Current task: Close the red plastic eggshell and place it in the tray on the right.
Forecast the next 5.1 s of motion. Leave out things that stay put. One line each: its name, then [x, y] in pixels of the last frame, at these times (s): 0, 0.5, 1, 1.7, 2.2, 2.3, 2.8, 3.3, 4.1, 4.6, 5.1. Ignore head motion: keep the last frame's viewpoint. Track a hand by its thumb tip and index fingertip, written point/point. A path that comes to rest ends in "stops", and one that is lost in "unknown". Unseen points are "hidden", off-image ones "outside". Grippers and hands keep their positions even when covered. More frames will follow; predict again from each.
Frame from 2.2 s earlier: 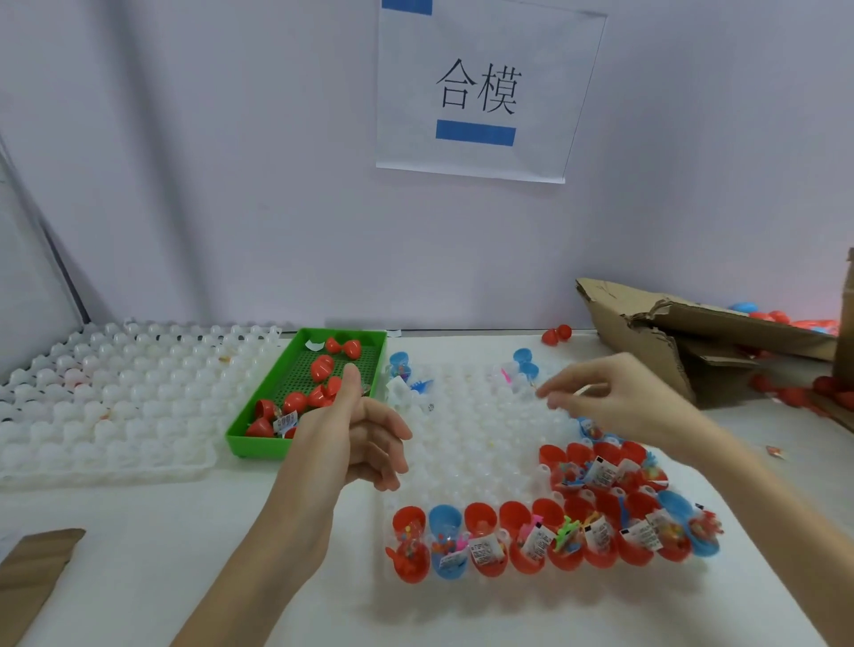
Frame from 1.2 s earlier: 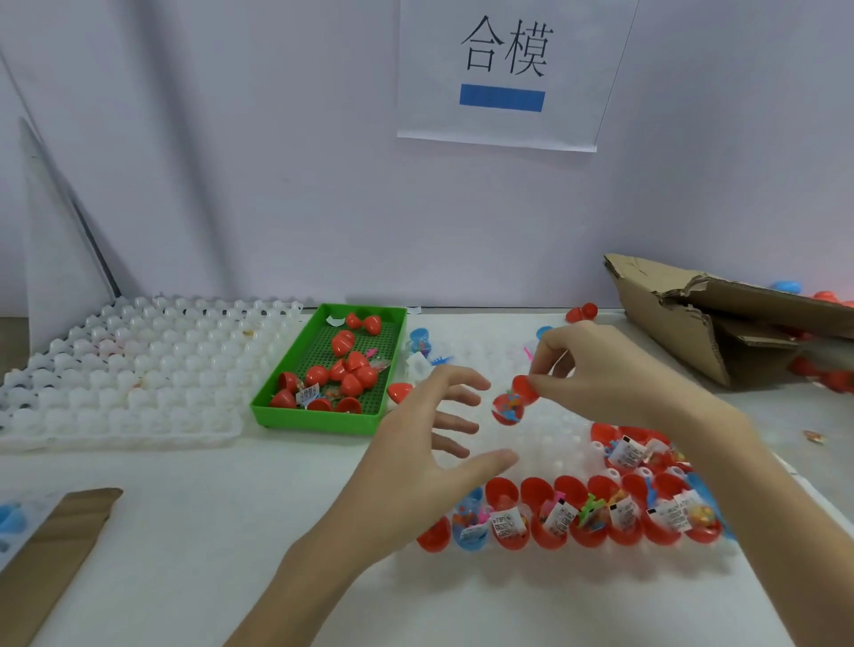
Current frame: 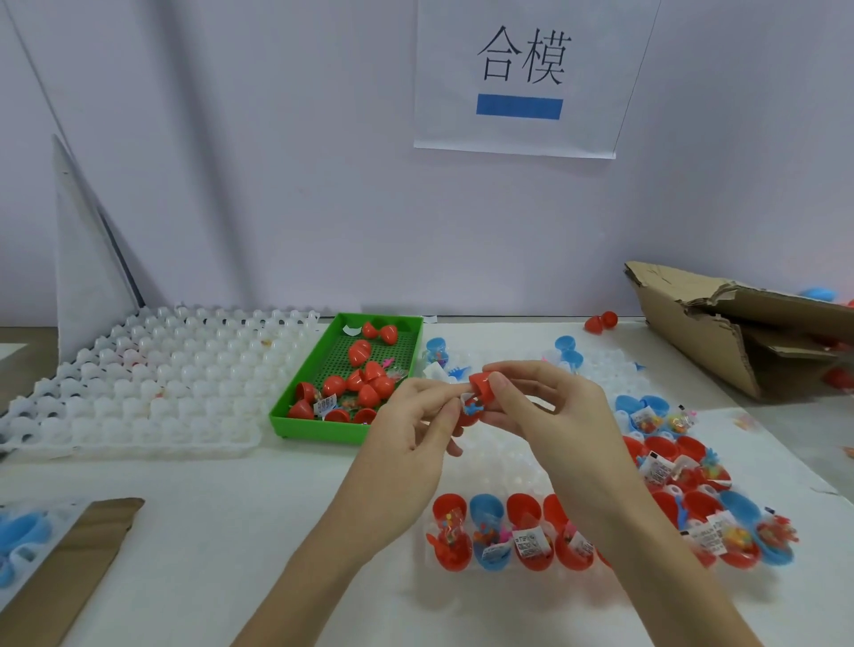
red plastic eggshell: [476, 398] [460, 396] [444, 396] [463, 392] [460, 388] [458, 386] [452, 380] [462, 378] [461, 376] [463, 384] [589, 306]
left hand: [458, 399]/[484, 379] [450, 400]/[445, 377] [438, 390]/[451, 383] [449, 390]/[451, 381] [472, 399]/[454, 376] [468, 398]/[450, 376] [451, 394]/[435, 354] [466, 392]/[454, 360] [469, 388]/[458, 371] [476, 388]/[461, 384] [421, 353]/[449, 387]
right hand: [491, 370]/[484, 365] [481, 373]/[478, 364] [452, 400]/[446, 379] [469, 386]/[461, 370] [482, 372]/[472, 360] [484, 370]/[473, 360] [468, 375]/[469, 358] [475, 371]/[472, 356] [441, 408]/[458, 346] [452, 410]/[463, 354] [571, 301]/[565, 294]

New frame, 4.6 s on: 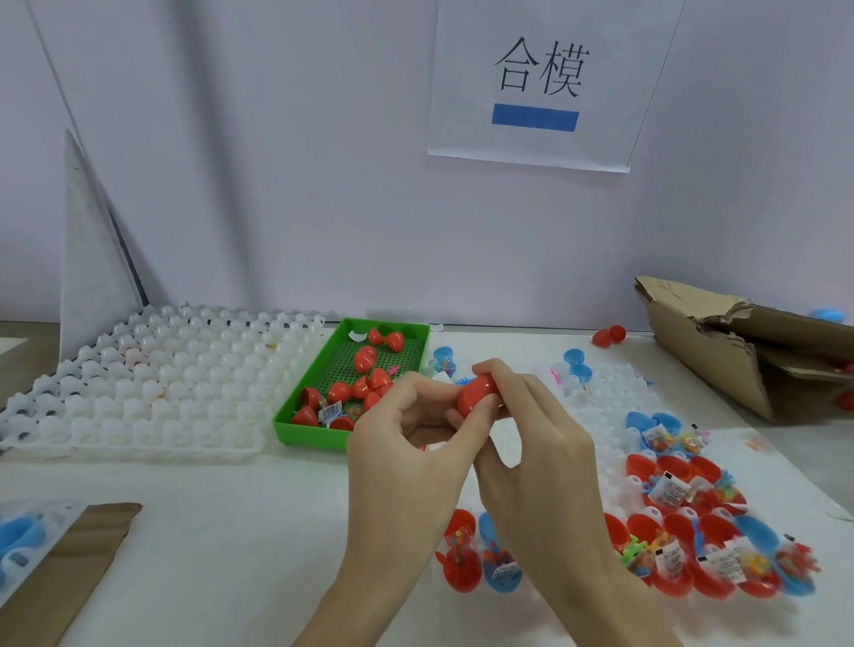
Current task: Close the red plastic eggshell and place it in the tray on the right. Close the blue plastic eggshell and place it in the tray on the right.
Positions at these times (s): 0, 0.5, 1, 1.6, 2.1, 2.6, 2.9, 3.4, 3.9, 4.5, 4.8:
red plastic eggshell: [479, 396] [607, 322] [677, 265] hidden hidden hidden hidden hidden hidden hidden hidden
blue plastic eggshell: [647, 430] [647, 430] [647, 430] [647, 430] [653, 428] [514, 429] [484, 403] [469, 400] [471, 389] [466, 377] [486, 391]
left hand: [492, 400]/[476, 396] [437, 362]/[463, 399] [433, 365]/[464, 413] [429, 364]/[460, 414] [430, 368]/[463, 419] [544, 476]/[522, 415] [469, 418]/[470, 392] [442, 404]/[458, 378] [458, 405]/[452, 369] [453, 378]/[452, 360] [466, 384]/[468, 373]
right hand: [464, 422]/[477, 364] [590, 314]/[584, 306] [693, 247]/[638, 253] [637, 408]/[623, 406] [631, 409]/[628, 408] [513, 408]/[520, 416] [498, 388]/[494, 392] [481, 393]/[473, 376] [475, 386]/[471, 364] [448, 407]/[456, 344] [460, 405]/[479, 368]

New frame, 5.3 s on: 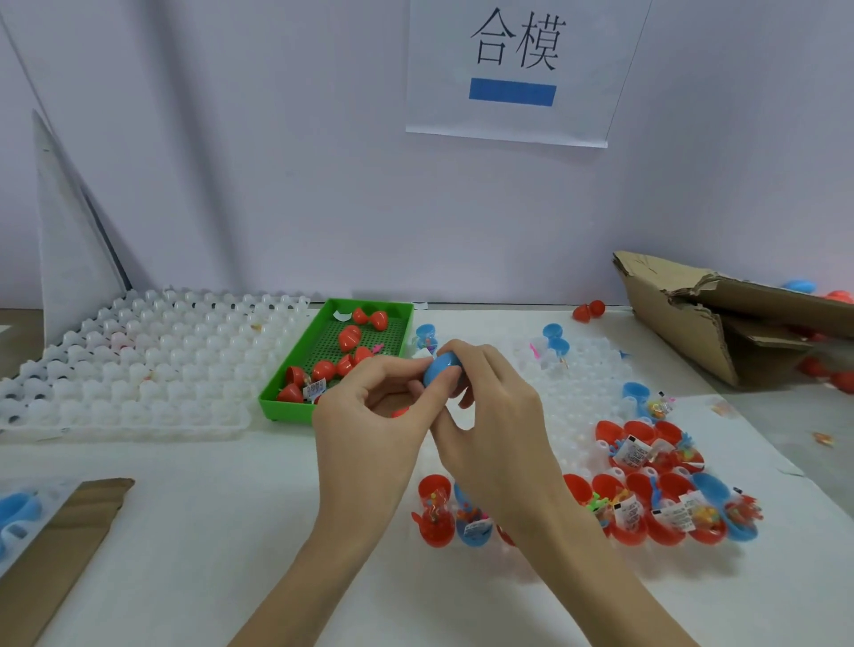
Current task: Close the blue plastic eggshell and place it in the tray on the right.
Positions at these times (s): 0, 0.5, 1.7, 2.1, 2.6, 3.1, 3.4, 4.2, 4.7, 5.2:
blue plastic eggshell: [443, 372] [456, 363] [540, 319] hidden hidden hidden hidden hidden hidden hidden
blue plastic eggshell: [646, 400] [646, 400] [646, 400] [646, 400] [652, 401] [548, 371] [467, 398] [443, 369] [433, 365] [438, 356]
left hand: [449, 375]/[437, 361] [451, 352]/[444, 352] [378, 324]/[423, 345] [363, 321]/[409, 365] [373, 329]/[416, 383] [501, 431]/[483, 412] [473, 411]/[451, 404] [447, 378]/[437, 367] [422, 370]/[427, 344] [429, 370]/[428, 328]
right hand: [424, 388]/[439, 350] [433, 377]/[451, 340] [545, 290]/[505, 307] [624, 310]/[618, 311] [636, 385]/[631, 383] [547, 349]/[548, 351] [482, 383]/[481, 392] [457, 366]/[446, 339] [442, 371]/[439, 342] [454, 357]/[444, 342]

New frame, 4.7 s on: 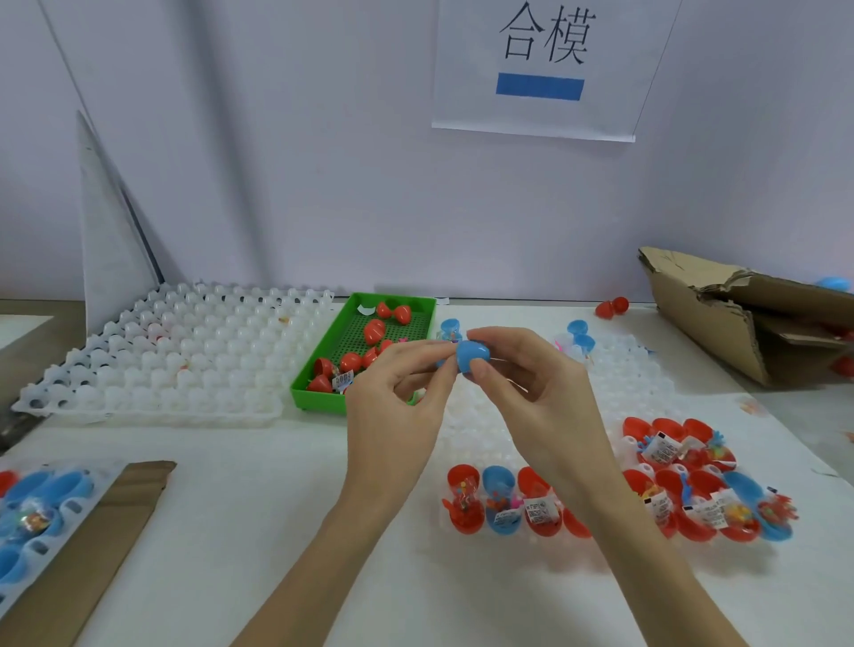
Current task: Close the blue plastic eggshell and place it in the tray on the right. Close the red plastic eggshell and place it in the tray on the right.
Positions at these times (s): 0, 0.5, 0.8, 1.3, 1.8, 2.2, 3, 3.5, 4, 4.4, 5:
blue plastic eggshell: [468, 356] [474, 347] [478, 348] [475, 349] [490, 364] [493, 367] [481, 350] [470, 362] [483, 356] [471, 356] [758, 262]
left hand: [453, 362]/[459, 337] [460, 362]/[460, 321] [462, 366]/[463, 328] [464, 364]/[460, 329] [477, 374]/[480, 343] [478, 377]/[480, 344] [462, 346]/[478, 326] [460, 353]/[482, 343] [464, 355]/[461, 352] [463, 347]/[457, 368] [406, 318]/[436, 368]
right hand: [473, 363]/[471, 335] [485, 350]/[476, 334] [491, 354]/[480, 327] [490, 370]/[479, 318] [466, 379]/[481, 336] [482, 384]/[485, 371] [465, 369]/[471, 311] [451, 376]/[457, 329] [465, 373]/[474, 325] [455, 377]/[460, 328] [675, 281]/[653, 275]

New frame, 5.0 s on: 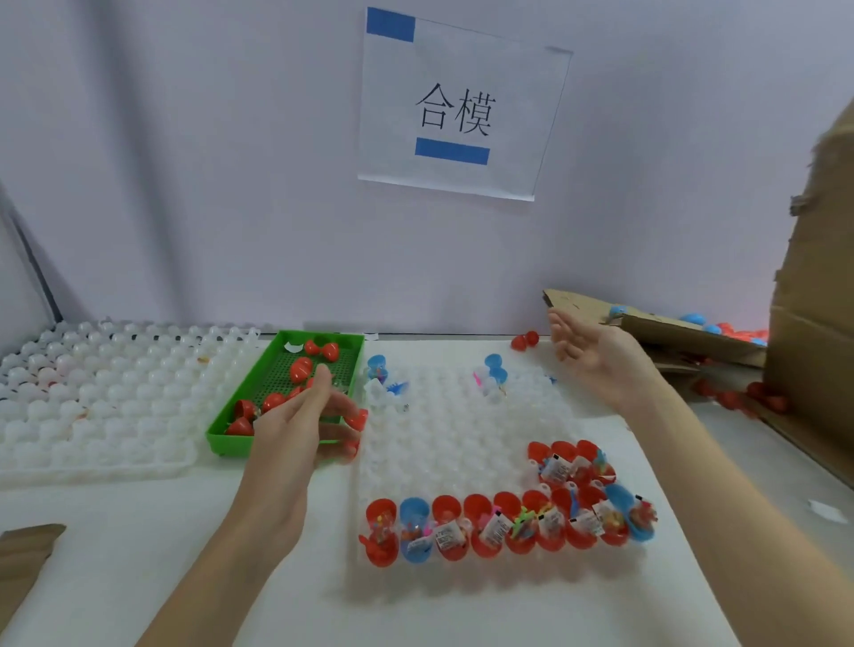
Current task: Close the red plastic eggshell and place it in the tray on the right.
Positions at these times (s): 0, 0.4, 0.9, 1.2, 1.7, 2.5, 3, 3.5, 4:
red plastic eggshell: [546, 462] [546, 462] [551, 462] [496, 437] [411, 432] [390, 428] [399, 411] [388, 407] [387, 401]
left hand: [327, 363]/[357, 409] [336, 367]/[367, 415] [345, 373]/[372, 419] [441, 459]/[441, 432] [392, 435]/[394, 428] [394, 420]/[385, 420] [387, 418]/[391, 406] [386, 409]/[376, 389] [380, 406]/[378, 383]
right hand: [565, 323]/[550, 317] [567, 421]/[559, 424] [534, 440]/[529, 440] [491, 414]/[494, 418] [426, 414]/[432, 421] [400, 403]/[396, 396] [415, 396]/[405, 390] [406, 385]/[402, 381] [404, 383]/[402, 376]

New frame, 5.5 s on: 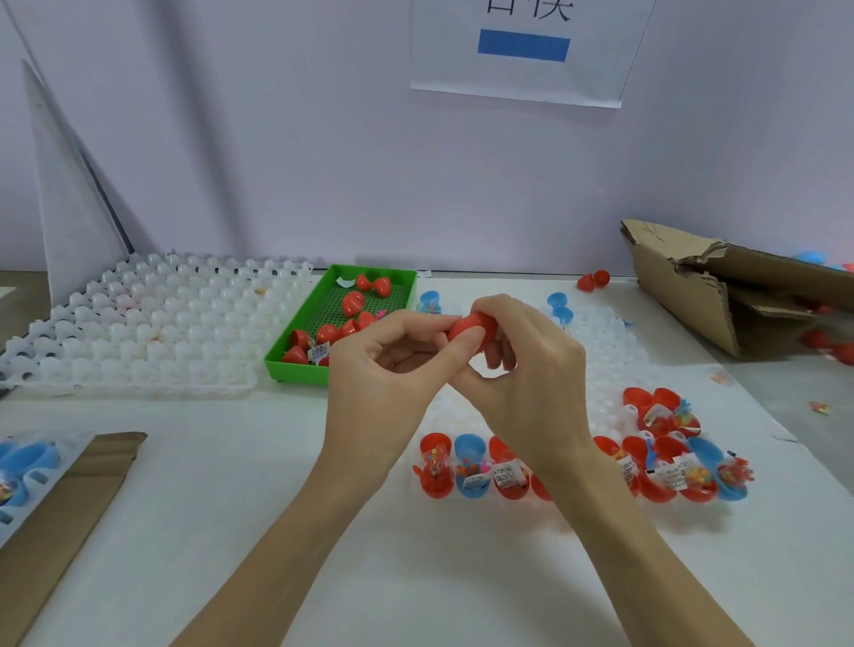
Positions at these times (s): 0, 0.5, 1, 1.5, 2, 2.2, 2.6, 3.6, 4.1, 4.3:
red plastic eggshell: [471, 331] [453, 321] [454, 322] [451, 322] hidden hidden hidden hidden hidden hidden
red plastic eggshell: [436, 466] [436, 466] [436, 466] [436, 466] [436, 466] [436, 466] [435, 466] [452, 373] [412, 378] [398, 383]
left hand: [470, 335]/[463, 319] [438, 313]/[460, 327] [444, 311]/[477, 336] [398, 290]/[461, 366] [367, 286]/[420, 351] [357, 290]/[400, 351] [360, 293]/[399, 351] [461, 379]/[451, 372] [445, 386]/[435, 388] [431, 383]/[419, 386]
right hand: [446, 334]/[473, 322] [432, 338]/[458, 286] [447, 338]/[444, 305] [436, 328]/[440, 319] [555, 283]/[541, 282] [455, 393]/[450, 395] [433, 428]/[433, 428] [503, 325]/[489, 331] unknown

